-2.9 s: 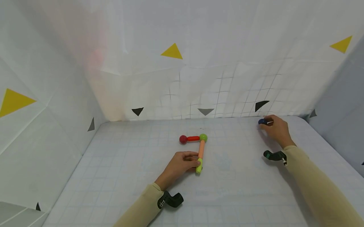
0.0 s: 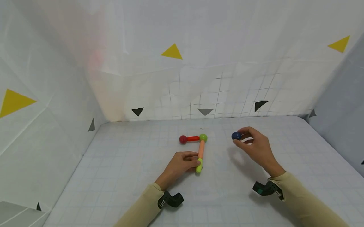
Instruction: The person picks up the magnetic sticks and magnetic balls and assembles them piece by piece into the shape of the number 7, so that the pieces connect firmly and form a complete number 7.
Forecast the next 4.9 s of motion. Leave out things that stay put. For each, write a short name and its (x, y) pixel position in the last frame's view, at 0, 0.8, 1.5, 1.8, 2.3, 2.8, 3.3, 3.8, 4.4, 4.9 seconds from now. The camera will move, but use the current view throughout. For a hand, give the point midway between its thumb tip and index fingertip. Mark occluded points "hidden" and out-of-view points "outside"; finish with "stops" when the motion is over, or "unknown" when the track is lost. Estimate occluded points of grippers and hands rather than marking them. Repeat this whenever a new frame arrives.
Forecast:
dark blue magnetic ball: (235, 136) (228, 141) (224, 145) (222, 147) (216, 153) (210, 162) (205, 167) (202, 172) (200, 174) (199, 174)
right hand: (240, 137) (232, 142) (227, 146) (225, 147) (220, 154) (213, 162) (208, 169) (205, 173) (203, 175) (202, 175)

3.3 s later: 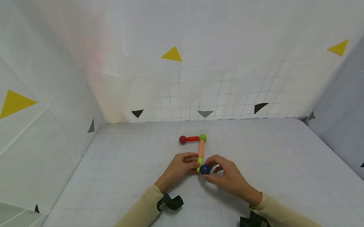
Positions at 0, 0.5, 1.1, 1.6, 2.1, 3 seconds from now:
dark blue magnetic ball: (205, 170) (202, 174) (199, 176) stops
right hand: (208, 171) (204, 175) (203, 177) stops

